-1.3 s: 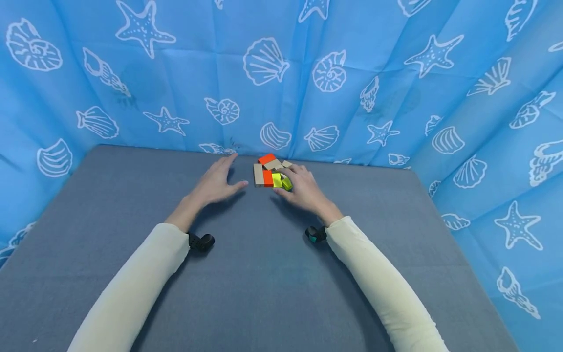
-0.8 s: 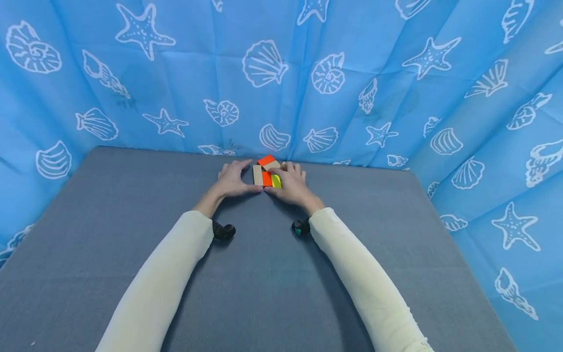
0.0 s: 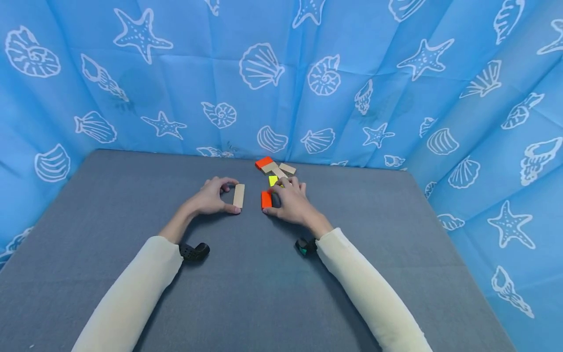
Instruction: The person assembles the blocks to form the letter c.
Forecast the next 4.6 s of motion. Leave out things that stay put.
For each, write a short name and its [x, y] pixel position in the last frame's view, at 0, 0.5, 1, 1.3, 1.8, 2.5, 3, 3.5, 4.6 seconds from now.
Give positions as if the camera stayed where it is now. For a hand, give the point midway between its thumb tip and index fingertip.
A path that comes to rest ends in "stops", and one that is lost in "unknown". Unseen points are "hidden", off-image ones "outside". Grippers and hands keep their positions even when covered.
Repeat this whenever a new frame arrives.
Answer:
long plain wooden block: [238, 197] [225, 209] [222, 215] stops
orange block: [267, 199] [262, 211] [260, 216] [255, 212] [250, 208] [235, 196] stops
left hand: [244, 196] [230, 210] [228, 211] [228, 212] stops
right hand: [271, 200] [267, 213] [263, 217] [258, 214] [254, 206] [240, 194] stops

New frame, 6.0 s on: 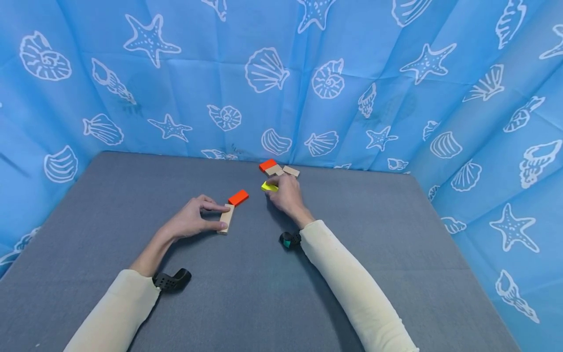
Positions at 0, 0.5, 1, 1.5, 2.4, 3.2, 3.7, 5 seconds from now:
long yellow block: [269, 187] [261, 192] stops
plain wooden block: [281, 173] [281, 173] [281, 173] [281, 173] [281, 176] [283, 176] [283, 175] [277, 198]
right hand: [271, 187] [262, 192] [260, 192] [259, 192] [277, 176] [288, 179] [288, 175] [284, 199]

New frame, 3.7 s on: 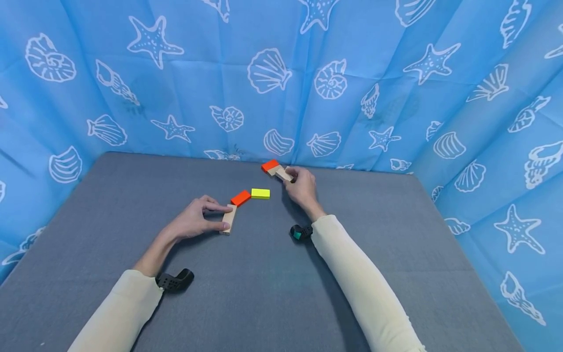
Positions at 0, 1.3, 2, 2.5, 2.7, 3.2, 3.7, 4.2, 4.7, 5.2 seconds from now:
plain wooden block: [285, 175] [280, 198] stops
plain wooden block: [293, 172] [293, 172] [293, 172] [293, 172] [293, 172] [293, 172] [292, 171] [292, 173] [290, 173] [274, 186]
right hand: [291, 176] [286, 200] [286, 199] [286, 195] [287, 190] [296, 177] [299, 173] [299, 175] [297, 173] [282, 190]

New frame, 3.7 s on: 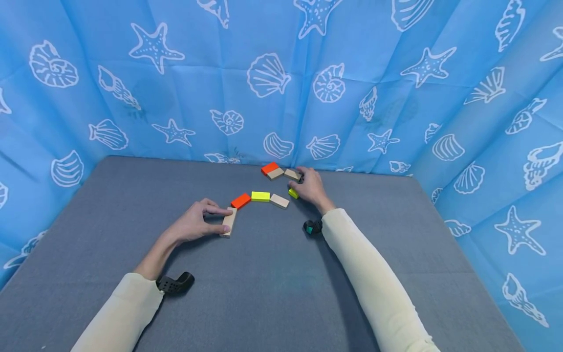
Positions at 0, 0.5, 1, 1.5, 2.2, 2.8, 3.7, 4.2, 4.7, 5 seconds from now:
plain wooden block: [292, 174] [291, 176] [289, 175] [274, 189] [253, 227] [245, 239] [233, 249] stops
right hand: [298, 175] [299, 178] [297, 176] [282, 193] [261, 229] [251, 240] [239, 247] stops

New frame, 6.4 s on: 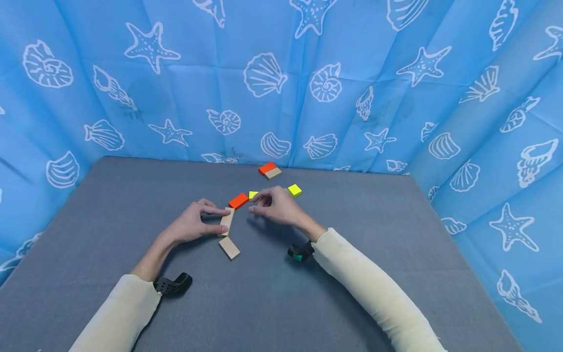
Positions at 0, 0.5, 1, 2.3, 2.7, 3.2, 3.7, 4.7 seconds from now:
plain wooden block: [273, 173] [273, 173] [273, 175] [262, 222] [257, 250] [253, 257] [251, 259] [250, 260]
right hand: [257, 207] [273, 177] [275, 179] [263, 223] [257, 252] [252, 259] [249, 261] [257, 231]

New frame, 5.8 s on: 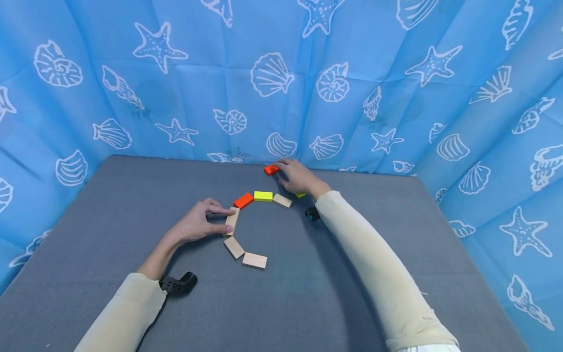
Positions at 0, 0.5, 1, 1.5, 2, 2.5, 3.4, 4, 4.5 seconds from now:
orange block: [272, 169] [275, 175] [280, 181] [277, 194] [275, 228] [276, 244] [281, 258] stops
right hand: [281, 173] [282, 178] [284, 181] [276, 195] [275, 231] [275, 248] [276, 264] stops

